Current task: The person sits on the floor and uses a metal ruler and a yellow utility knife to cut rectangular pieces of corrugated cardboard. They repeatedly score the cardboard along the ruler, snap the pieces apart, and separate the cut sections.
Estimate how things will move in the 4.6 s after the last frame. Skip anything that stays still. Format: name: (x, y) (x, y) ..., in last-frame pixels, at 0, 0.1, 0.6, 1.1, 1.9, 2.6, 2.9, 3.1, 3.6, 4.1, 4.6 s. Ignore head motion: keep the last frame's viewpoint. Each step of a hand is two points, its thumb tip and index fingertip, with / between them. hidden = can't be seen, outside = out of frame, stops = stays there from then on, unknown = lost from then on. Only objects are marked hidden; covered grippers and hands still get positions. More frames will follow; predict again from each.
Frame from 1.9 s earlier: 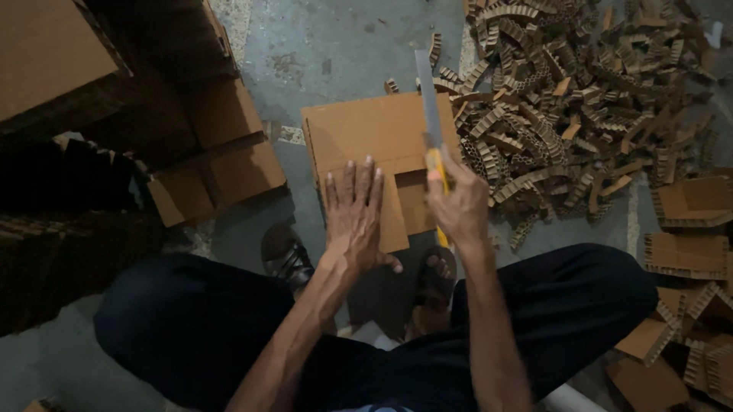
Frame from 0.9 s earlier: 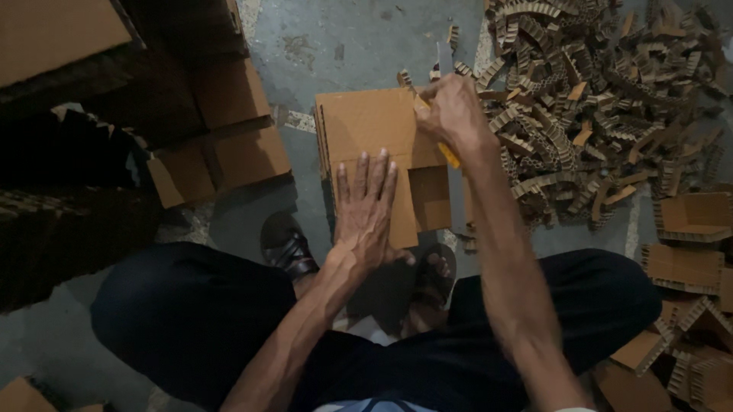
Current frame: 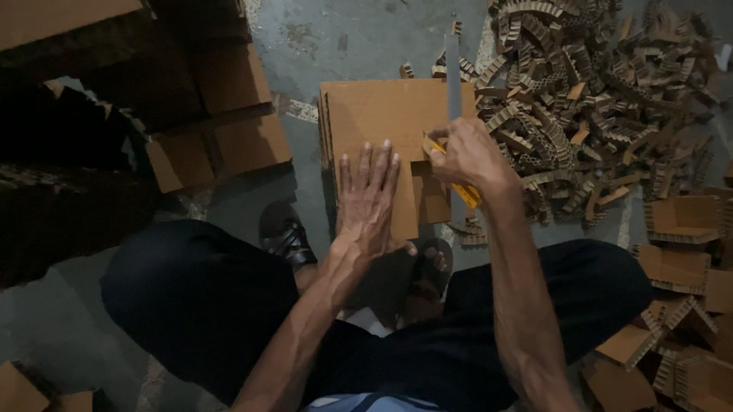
metal ruler: (456, 126) (456, 126) (456, 126) (456, 126) (456, 126) (456, 126) (456, 126) (454, 131) (460, 137) (454, 145) (454, 145)
yellow utility knife: (452, 174) (453, 176) (454, 175) (459, 180) (423, 131) (438, 158) (441, 187) (465, 203) (468, 214) (463, 178) (468, 190)
L-shaped honeycomb cardboard piece: (397, 149) (397, 149) (397, 149) (397, 149) (397, 149) (397, 149) (397, 149) (397, 149) (321, 117) (345, 112) (391, 225)
left hand: (410, 260)/(391, 159) (412, 260)/(392, 158) (410, 259)/(393, 158) (409, 256)/(393, 157) (411, 257)/(396, 153) (418, 253)/(400, 153) (415, 253)/(397, 153) (407, 263)/(383, 164) (299, 190)/(303, 192) (342, 206)/(337, 198) (349, 242)/(281, 179)
right hand: (438, 153)/(434, 140) (444, 156)/(432, 143) (443, 162)/(432, 140) (449, 165)/(440, 145) (420, 115)/(425, 88) (424, 130)/(425, 124) (437, 181)/(437, 162) (447, 188)/(462, 173) (447, 210)/(466, 192) (458, 185)/(475, 160) (511, 241)/(495, 215)

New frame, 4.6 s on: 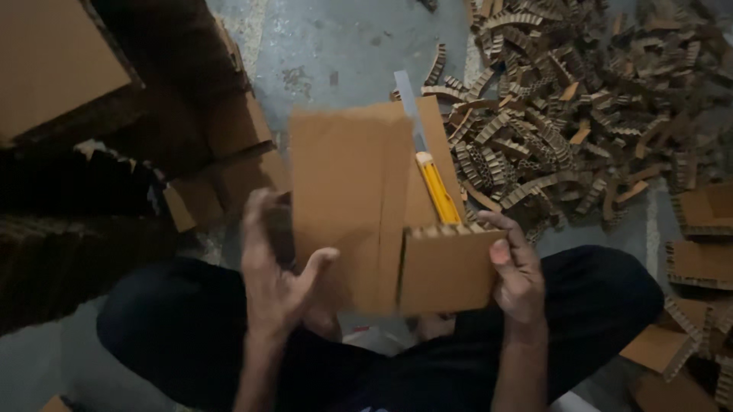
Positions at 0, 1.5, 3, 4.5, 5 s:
L-shaped honeycomb cardboard piece: (378, 235) (364, 271) (420, 276) (391, 290) (403, 284)
narrow honeycomb cardboard strip: hidden hidden (462, 233) (484, 262) (512, 232)
curved honeycomb cardboard strip: hidden (418, 233) (437, 292) (419, 230) (446, 300)
left hand: (331, 251)/(263, 198) (359, 280)/(351, 256) (412, 338)/(420, 285) (390, 337)/(386, 281) (392, 340)/(394, 294)
right hand: (498, 241)/(482, 216) (424, 260)/(422, 214) (502, 201)/(458, 217) (465, 287)/(471, 253) (526, 237)/(503, 255)

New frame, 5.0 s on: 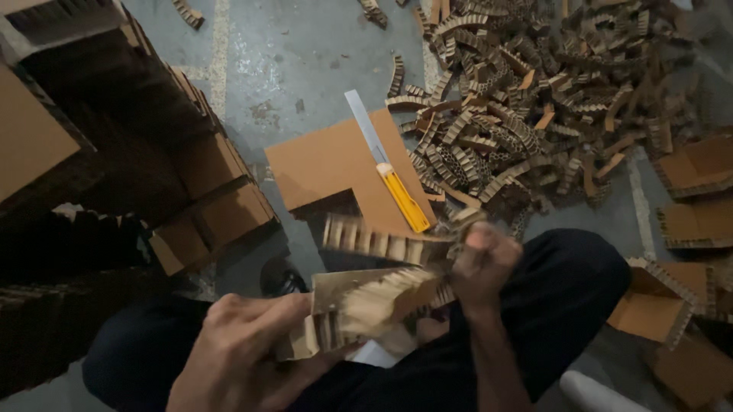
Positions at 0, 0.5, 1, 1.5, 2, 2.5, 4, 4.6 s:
L-shaped honeycomb cardboard piece: (366, 292) (360, 278) (376, 281) (345, 273) (342, 248) (315, 248) (94, 259) (193, 209)
narrow honeycomb cardboard strip: (465, 224) (529, 135) hidden hidden hidden hidden hidden hidden
curved honeycomb cardboard strip: (387, 300) (352, 227) (506, 180) hidden hidden hidden hidden hidden
left hand: (338, 346)/(337, 302) (316, 330)/(308, 280) (355, 337)/(350, 281) (373, 302)/(365, 235) (351, 302)/(346, 278) (375, 288)/(340, 292) (141, 294)/(97, 267) (232, 245)/(227, 256)
right hand: (474, 228)/(465, 248) (647, 171)/(580, 155) (471, 203)/(456, 221) (375, 302)/(377, 217) (413, 231)/(416, 188) (372, 292)/(383, 249) (331, 224)/(322, 189) (226, 151)/(240, 120)

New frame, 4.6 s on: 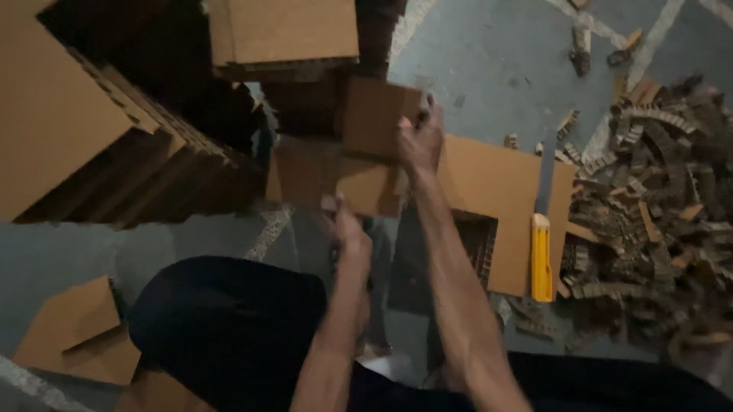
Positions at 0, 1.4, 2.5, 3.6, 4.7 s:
metal ruler: (543, 206) (543, 206) (543, 206) (543, 206) (534, 221)
yellow utility knife: (541, 259) (530, 199) (521, 200) (513, 249) (528, 306)
L-shaped honeycomb cardboard piece: (355, 154) (380, 149) stops
left hand: (340, 195)/(324, 198) (467, 197)/(502, 140) (465, 217)/(495, 141) (464, 227)/(495, 146) (480, 241)/(510, 152)
right hand: (402, 116)/(432, 96) (525, 195)/(540, 181) (526, 181)/(516, 180) (513, 246)/(512, 221) (514, 286)/(530, 278)

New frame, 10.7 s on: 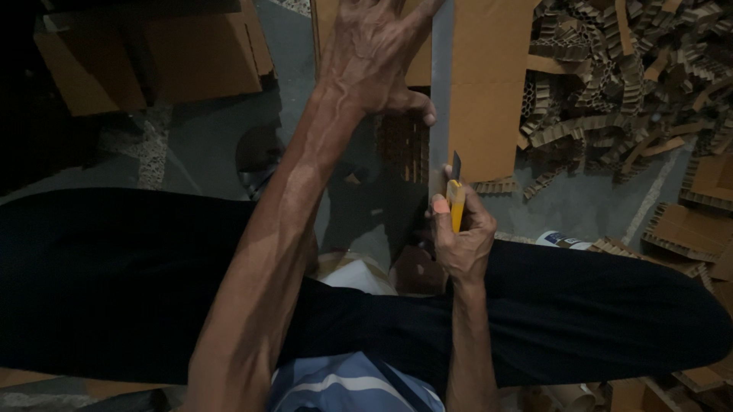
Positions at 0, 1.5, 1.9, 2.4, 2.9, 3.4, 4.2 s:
yellow utility knife: (457, 212) (453, 217) (481, 226) (481, 91) (480, 36) (485, 48) (472, 274)
left hand: (423, 115)/outside (427, 127)/outside (414, 125)/outside (429, 132)/outside (421, 126)/outside (429, 115)/outside (431, 128)/outside
right hand: (437, 197)/(444, 171) (433, 204)/(442, 180) (468, 211)/(485, 188) (480, 69)/(488, 42) (477, 11)/outside (482, 37)/(479, 3) (466, 259)/(473, 225)

